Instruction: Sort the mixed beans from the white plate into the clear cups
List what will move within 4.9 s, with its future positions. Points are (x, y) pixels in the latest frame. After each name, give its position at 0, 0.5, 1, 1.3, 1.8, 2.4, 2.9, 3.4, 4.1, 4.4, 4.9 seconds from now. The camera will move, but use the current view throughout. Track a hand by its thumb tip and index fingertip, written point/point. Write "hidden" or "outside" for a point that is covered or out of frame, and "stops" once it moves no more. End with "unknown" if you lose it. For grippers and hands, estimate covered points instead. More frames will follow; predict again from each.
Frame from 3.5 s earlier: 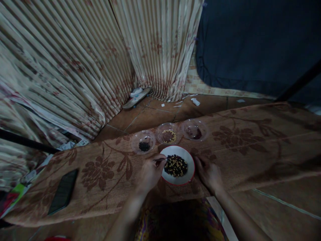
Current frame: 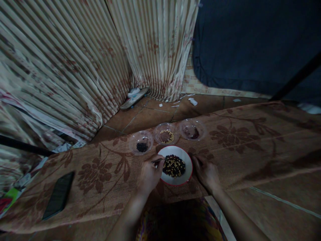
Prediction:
pinch of small yellow beans: (164, 159) (157, 144) (158, 148) (163, 158) (164, 162) (165, 162) (165, 162) (164, 161) (159, 143) (159, 136) hidden
left hand: (163, 161)/(166, 161) (158, 144)/(160, 144) (158, 149)/(160, 148) (163, 160)/(165, 160) (163, 163)/(167, 163) (164, 163)/(168, 163) (164, 163)/(168, 164) (164, 163)/(167, 164) (159, 143)/(161, 143) (158, 136)/(161, 136) (164, 160)/(168, 159)

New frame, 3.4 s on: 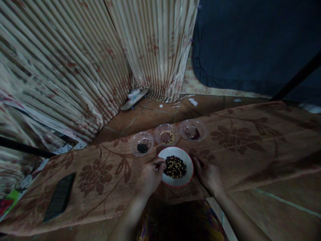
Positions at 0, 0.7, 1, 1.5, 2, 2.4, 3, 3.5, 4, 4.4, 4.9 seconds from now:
pinch of small yellow beans: (165, 162) (160, 144) (159, 137) hidden hidden hidden hidden hidden hidden hidden hidden
left hand: (164, 164)/(168, 165) (160, 144)/(162, 144) (159, 137)/(162, 137) (165, 161)/(169, 160) (166, 161)/(171, 160) stops

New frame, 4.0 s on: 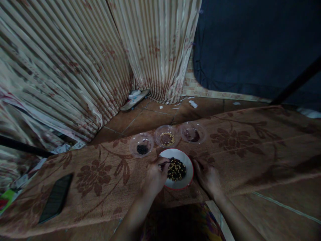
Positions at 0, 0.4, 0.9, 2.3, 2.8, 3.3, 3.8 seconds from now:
left hand: (168, 164)/(172, 164) (167, 163)/(171, 164) (167, 163)/(172, 163) (165, 162)/(168, 163) (160, 139)/(162, 139) (165, 153)/(166, 152) (166, 164)/(170, 165)

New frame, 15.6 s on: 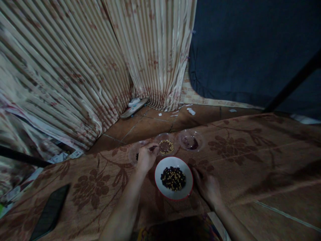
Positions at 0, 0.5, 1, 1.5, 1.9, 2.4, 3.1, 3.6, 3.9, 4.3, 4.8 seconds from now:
left hand: (157, 148)/(160, 147) (167, 173)/(171, 174) (168, 174)/(172, 174) (168, 174)/(171, 173) (169, 173)/(172, 173) (168, 173)/(171, 174) (168, 173)/(171, 173) (160, 159)/(162, 158) (157, 152)/(159, 151) (165, 172)/(168, 171) (167, 175)/(171, 176)

